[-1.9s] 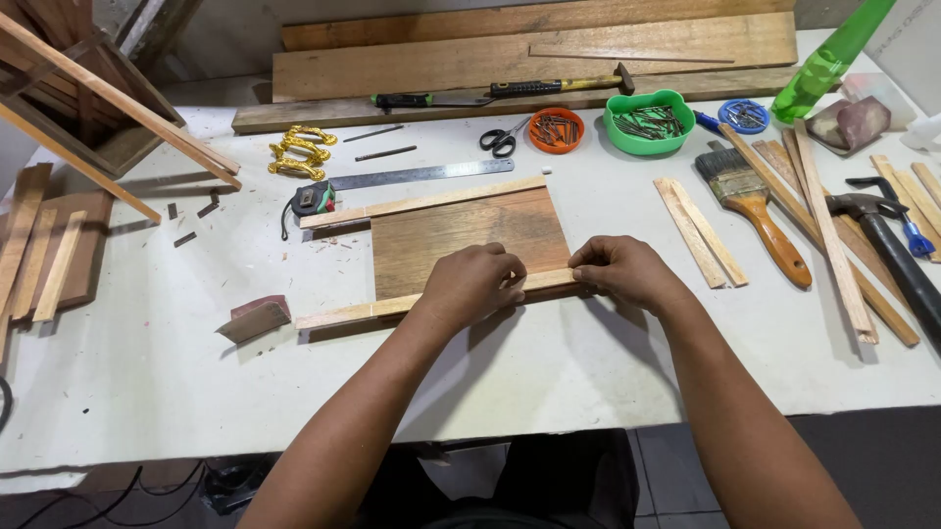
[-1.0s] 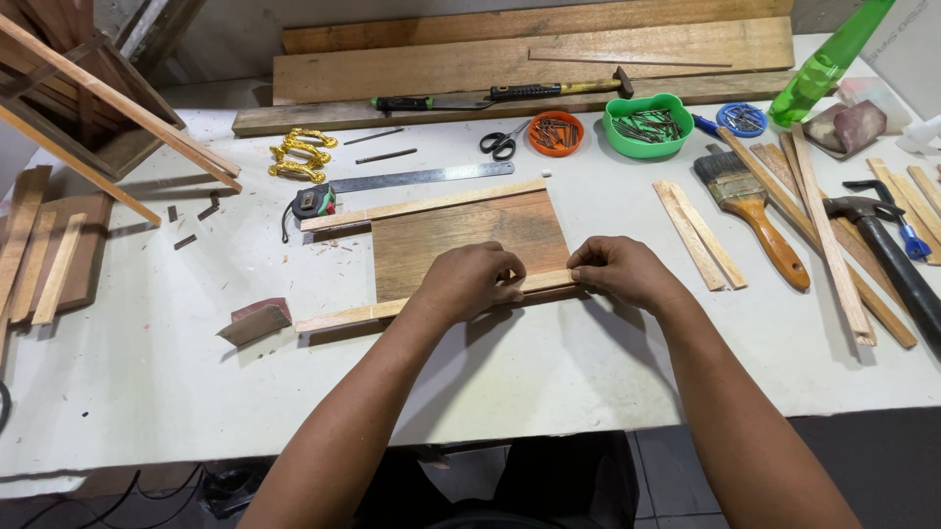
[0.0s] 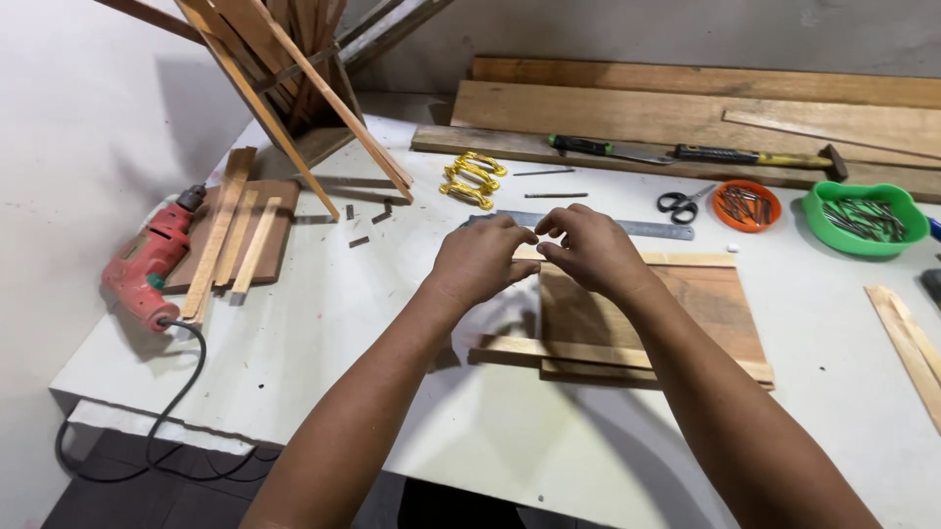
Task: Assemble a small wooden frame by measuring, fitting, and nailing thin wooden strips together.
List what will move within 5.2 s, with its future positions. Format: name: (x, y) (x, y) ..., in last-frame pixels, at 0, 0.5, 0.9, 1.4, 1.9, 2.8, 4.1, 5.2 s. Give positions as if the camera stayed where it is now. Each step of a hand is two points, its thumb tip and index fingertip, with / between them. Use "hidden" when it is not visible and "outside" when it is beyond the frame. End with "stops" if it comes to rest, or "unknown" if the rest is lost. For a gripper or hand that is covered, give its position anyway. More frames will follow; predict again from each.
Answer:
black and green tape measure: (499, 232) (499, 223) (495, 226) (517, 207) (604, 296) (589, 304) (726, 285) (774, 324)
long thin wooden strip: (641, 259) (641, 259) (641, 259) (641, 259) (641, 259) (602, 254) (603, 271) (603, 271)
left hand: (536, 270)/(528, 244) (497, 239)/(487, 214) (490, 245)/(485, 224) (516, 229)/(510, 197) (595, 322)/(590, 295) (589, 261)/(592, 252) (742, 274)/(724, 262) (763, 266)/(751, 277)
right hand: (543, 248)/(545, 235) (508, 242)/(505, 218) (501, 233)/(505, 218) (520, 217)/(529, 199) (612, 308)/(616, 289) (624, 259)/(621, 249) (754, 293)/(738, 259) (795, 301)/(767, 296)

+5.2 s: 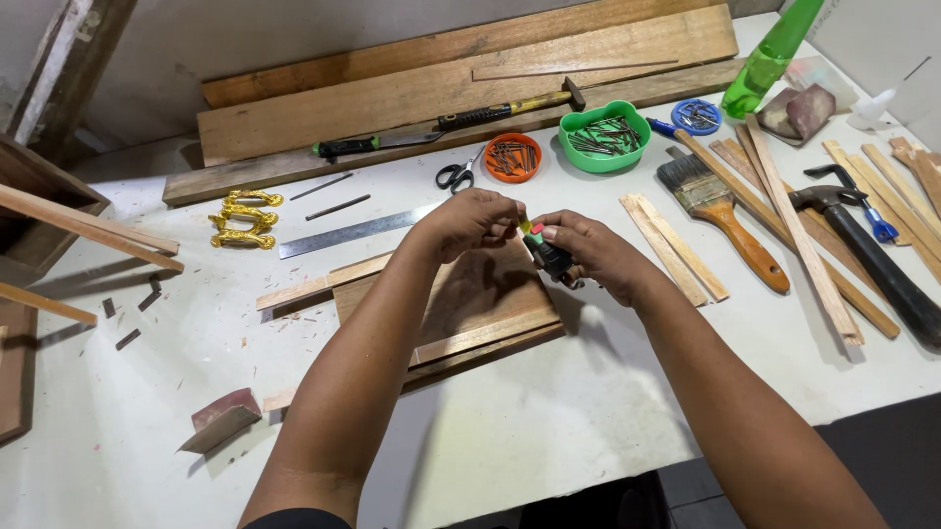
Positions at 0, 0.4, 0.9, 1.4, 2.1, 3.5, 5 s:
black and green tape measure: (548, 253) (540, 251) (553, 293) (556, 324) (555, 329) (255, 276) (198, 358)
left hand: (520, 205)/(516, 218) (511, 204)/(512, 202) (502, 202)/(505, 200) (498, 213)/(504, 210) (498, 217)/(501, 216) (250, 297)/(252, 269) (493, 259)/(490, 222)
right hand: (545, 231)/(532, 231) (542, 224)/(526, 232) (549, 267)/(538, 261) (551, 306)/(540, 299) (551, 309)/(541, 307) (255, 308)/(250, 257) (501, 255)/(500, 229)

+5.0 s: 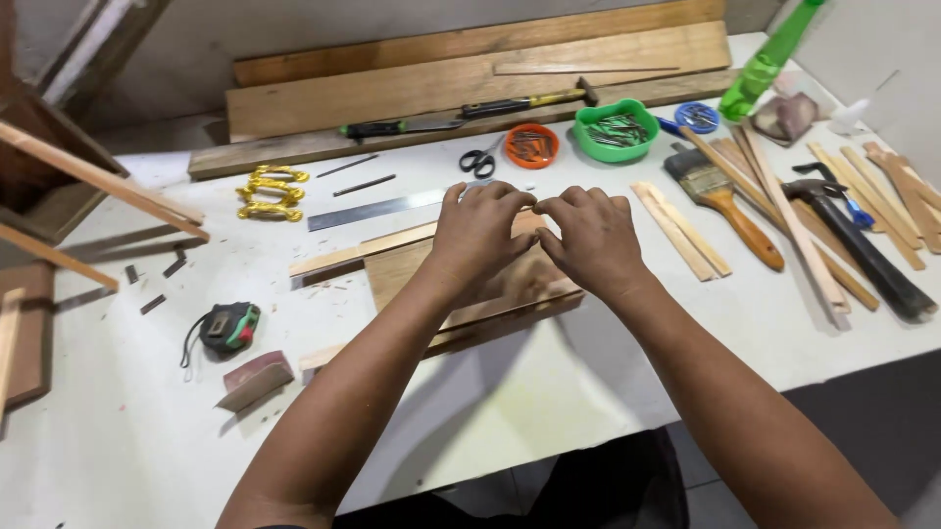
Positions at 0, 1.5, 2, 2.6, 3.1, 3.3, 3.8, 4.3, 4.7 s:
short thin wooden strip: (672, 232) (600, 232) (558, 253) stops
left hand: (532, 239)/(530, 204) (584, 195)/(569, 153) (527, 207)/(530, 191) (527, 207)/(522, 197) stops
right hand: (540, 236)/(540, 211) (600, 220)/(589, 202) (556, 240)/(549, 218) (540, 217)/(542, 200) stops

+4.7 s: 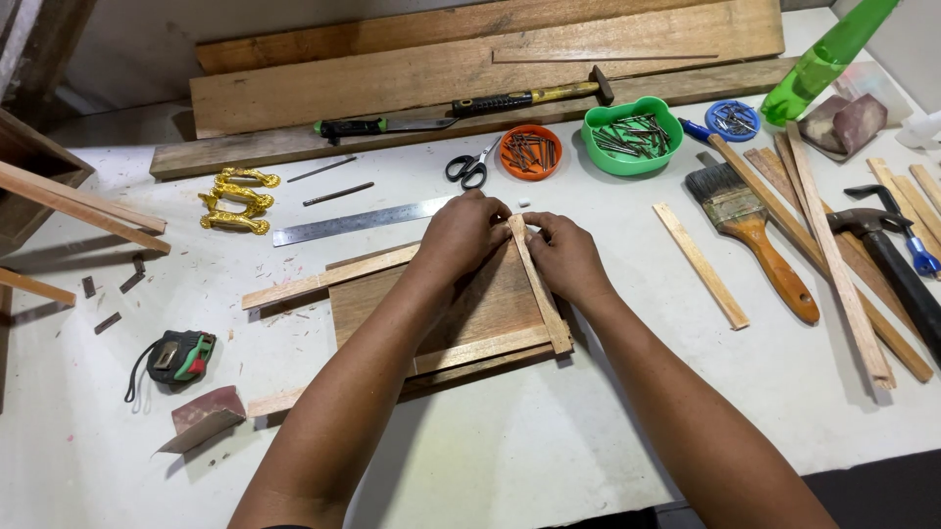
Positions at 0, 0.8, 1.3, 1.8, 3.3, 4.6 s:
short thin wooden strip: (540, 284) (563, 303) stops
left hand: (510, 233)/(506, 218) (613, 236)/(622, 206) (738, 217)/(739, 199) (761, 126)/(763, 113) (715, 136)/(728, 116) (714, 117)/(723, 113)
right hand: (530, 237)/(524, 220) (623, 235)/(628, 214) (747, 219)/(755, 202) (771, 131)/(780, 122) (741, 119)/(751, 122) (745, 124)/(741, 119)

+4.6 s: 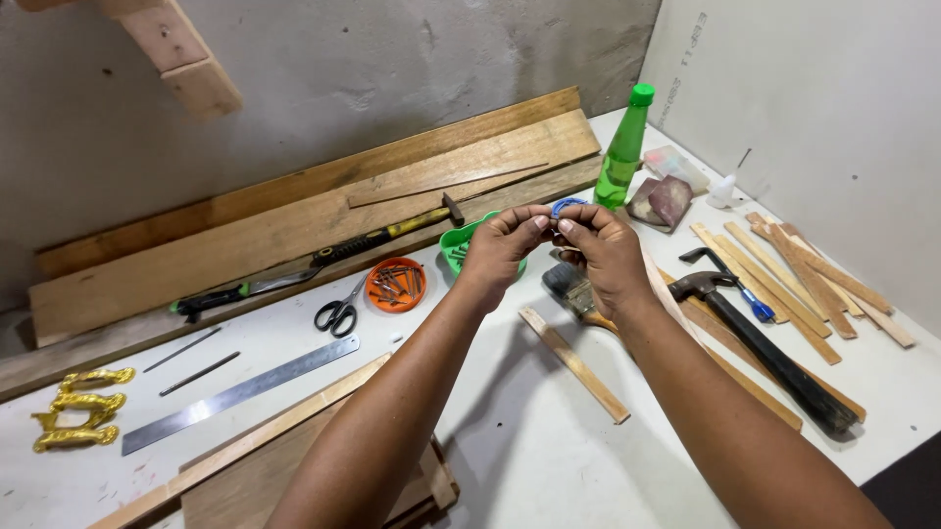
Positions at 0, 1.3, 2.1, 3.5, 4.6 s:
short thin wooden strip: (429, 463) (406, 408) (412, 403) (429, 397) (437, 408)
long thin wooden strip: (250, 442) (257, 413) stops
small metal nail: (553, 222) (387, 334) (382, 339) (380, 343) (378, 350)
left hand: (540, 219)/(549, 213) (367, 359)/(367, 344) (375, 362)/(368, 349) (376, 365)/(369, 350) (353, 264)/(349, 245)
right hand: (565, 222)/(562, 218) (389, 324)/(392, 326) (379, 335)/(385, 329) (374, 350)/(375, 330) (356, 261)/(359, 242)

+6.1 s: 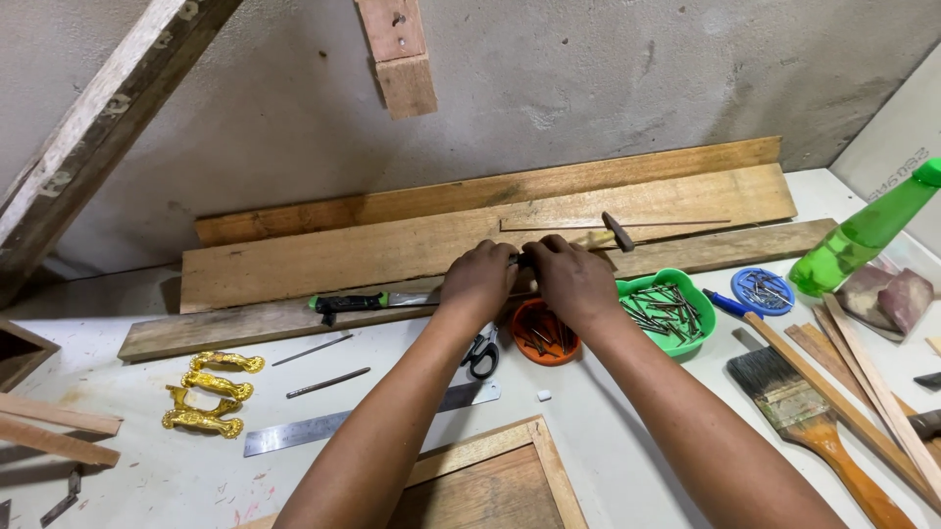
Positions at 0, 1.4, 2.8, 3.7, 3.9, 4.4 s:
small hammer with yellow and black handle: (566, 250) (557, 486) (636, 465) (632, 492) (628, 493) (626, 498)
short thin wooden strip: (563, 492) hidden (563, 457) (551, 454) stops
long thin wooden strip: (426, 467) (426, 467) (364, 474) stops
left hand: (517, 269)/(511, 253) (513, 412)/(533, 386) (544, 463)/(514, 394) (542, 458)/(522, 407) stops
right hand: (539, 269)/(529, 249) (545, 475)/(527, 408) (620, 460)/(608, 403) (612, 471)/(595, 410) (610, 468)/(591, 415) (611, 476)/(591, 419)

